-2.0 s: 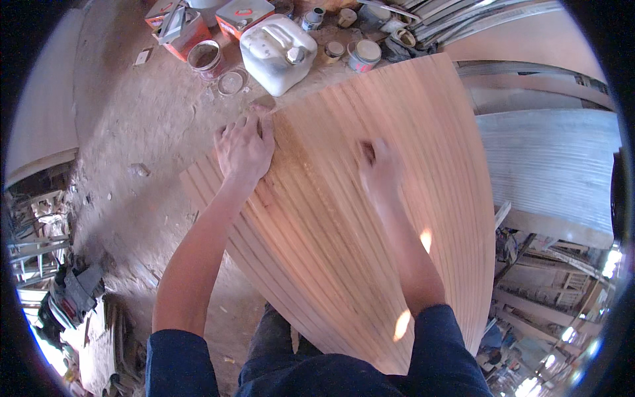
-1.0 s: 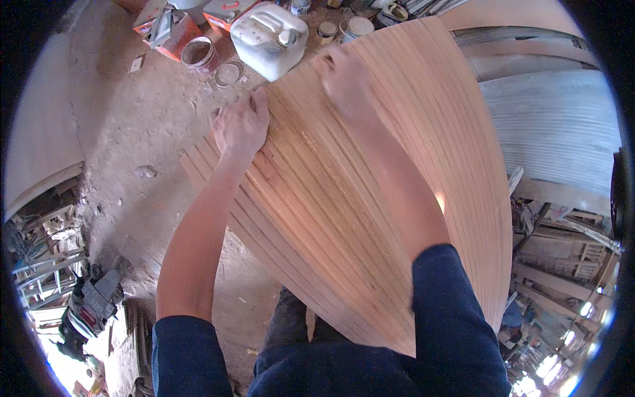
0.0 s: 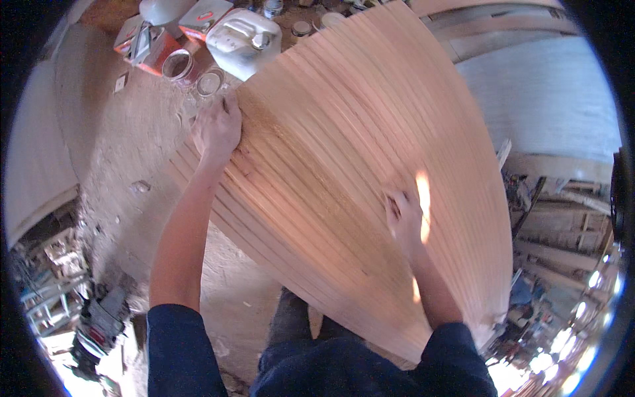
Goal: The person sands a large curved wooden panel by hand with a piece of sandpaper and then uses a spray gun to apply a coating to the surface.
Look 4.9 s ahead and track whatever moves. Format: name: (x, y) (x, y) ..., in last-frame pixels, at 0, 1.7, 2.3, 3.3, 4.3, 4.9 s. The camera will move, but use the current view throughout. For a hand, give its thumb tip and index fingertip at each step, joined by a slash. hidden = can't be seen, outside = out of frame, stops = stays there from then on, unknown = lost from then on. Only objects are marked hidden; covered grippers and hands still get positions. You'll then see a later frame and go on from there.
small piece of sandpaper: (391, 202) (278, 66) (366, 186) (278, 62) (426, 272) (441, 292)
left hand: (231, 93)/(222, 98) (222, 87)/(214, 85) (230, 91)/(217, 95) (208, 94)/(212, 92) (206, 77)/(193, 77) (339, 257)/(331, 229)
right hand: (384, 194)/(385, 185) (272, 75)/(279, 68) (365, 191)/(366, 177) (274, 81)/(276, 76) (423, 275)/(424, 265) (440, 289)/(435, 283)

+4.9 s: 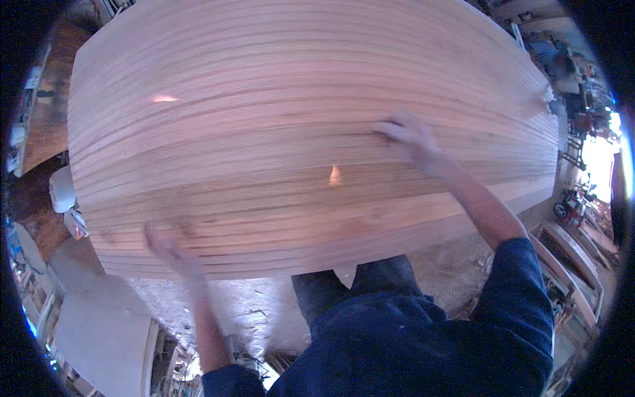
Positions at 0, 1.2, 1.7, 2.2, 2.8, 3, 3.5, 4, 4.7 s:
small piece of sandpaper: (385, 131) (418, 139) (422, 138) (353, 144) (298, 133) (422, 138) (411, 132) (384, 125) (228, 113)
left hand: (166, 235)/(148, 223) (254, 180)/(220, 174) (261, 176)/(224, 171) (268, 172)/(230, 165) (268, 166)/(230, 160) (259, 176)/(224, 172) (257, 169)/(222, 166) (256, 176)/(223, 173) (257, 165)/(219, 160)
right hand: (369, 131)/(365, 128) (413, 147)/(409, 132) (418, 146)/(410, 134) (353, 153)/(345, 144) (316, 138)/(307, 137) (421, 139)/(410, 132) (415, 132)/(406, 130) (379, 122)/(371, 122) (216, 121)/(215, 116)

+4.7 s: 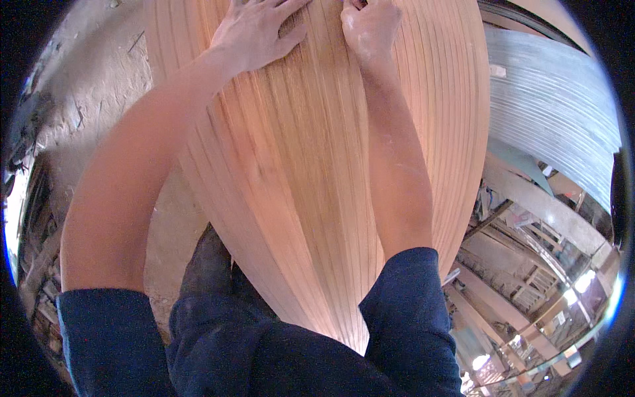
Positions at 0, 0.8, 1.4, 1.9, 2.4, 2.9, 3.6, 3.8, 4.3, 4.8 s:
small piece of sandpaper: (353, 4) (373, 140) (356, 121) (379, 306) (369, 306) (367, 292) (369, 308) (371, 333) (367, 359) (368, 340)
left hand: (301, 28)/outside (292, 28)/outside (303, 125)/(311, 90) (334, 249)/(341, 231) (330, 250)/(337, 231) (329, 248)/(335, 227) (339, 279)/(350, 270) (345, 321)/(354, 315) (355, 350)/(360, 344) (372, 339)/(374, 335)
right hand: outside (364, 131)/(368, 126) (347, 157)/(350, 150) (374, 303)/(377, 300) (367, 303)/(371, 301) (365, 293)/(365, 290) (366, 309)/(367, 309) (368, 333)/(372, 332) (366, 357)/(370, 355) (409, 331)/(422, 331)

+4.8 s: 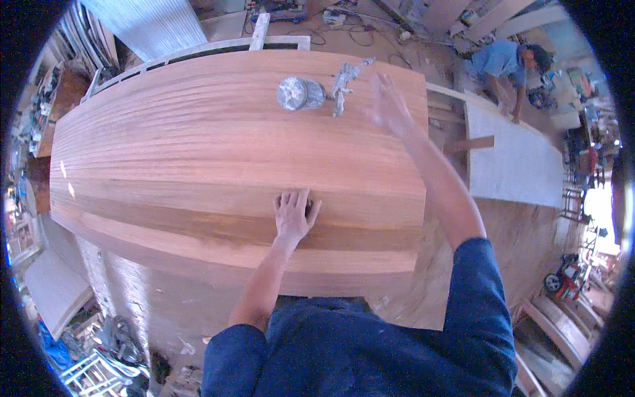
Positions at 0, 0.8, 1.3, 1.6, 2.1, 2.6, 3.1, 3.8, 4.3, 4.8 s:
small piece of sandpaper: (308, 207) (296, 217) (340, 245) (425, 256) (453, 239) (421, 233) hidden hidden hidden hidden
metal spray gun with cup and blue hose: (321, 91) (390, 61) (491, 182) (456, 204) (454, 207) (443, 191) (430, 190) (148, 155) (86, 168) (80, 160)
left hand: (315, 199)/(305, 190) (301, 211)/(292, 200) (352, 241)/(340, 233) (437, 248)/(432, 237) (443, 219)/(442, 218) (415, 216)/(403, 211) (408, 217)/(396, 211) (332, 241)/(311, 243) (338, 241)/(318, 243) (339, 237)/(319, 239)
right hand: (358, 106)/(366, 72) (411, 75)/(423, 57) (478, 201)/(492, 191) (456, 232)/(470, 215) (455, 247)/(447, 234) (452, 218)/(451, 216) (442, 221)/(439, 216) (170, 210)/(172, 191) (95, 219)/(106, 198) (93, 214)/(106, 197)

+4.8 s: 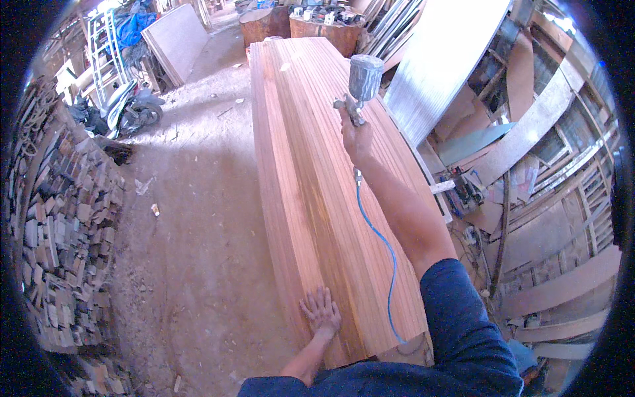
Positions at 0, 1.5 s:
metal spray gun with cup and blue hose: (359, 93) (362, 125)
right hand: (341, 110)/(343, 117) (345, 147)/(349, 141)

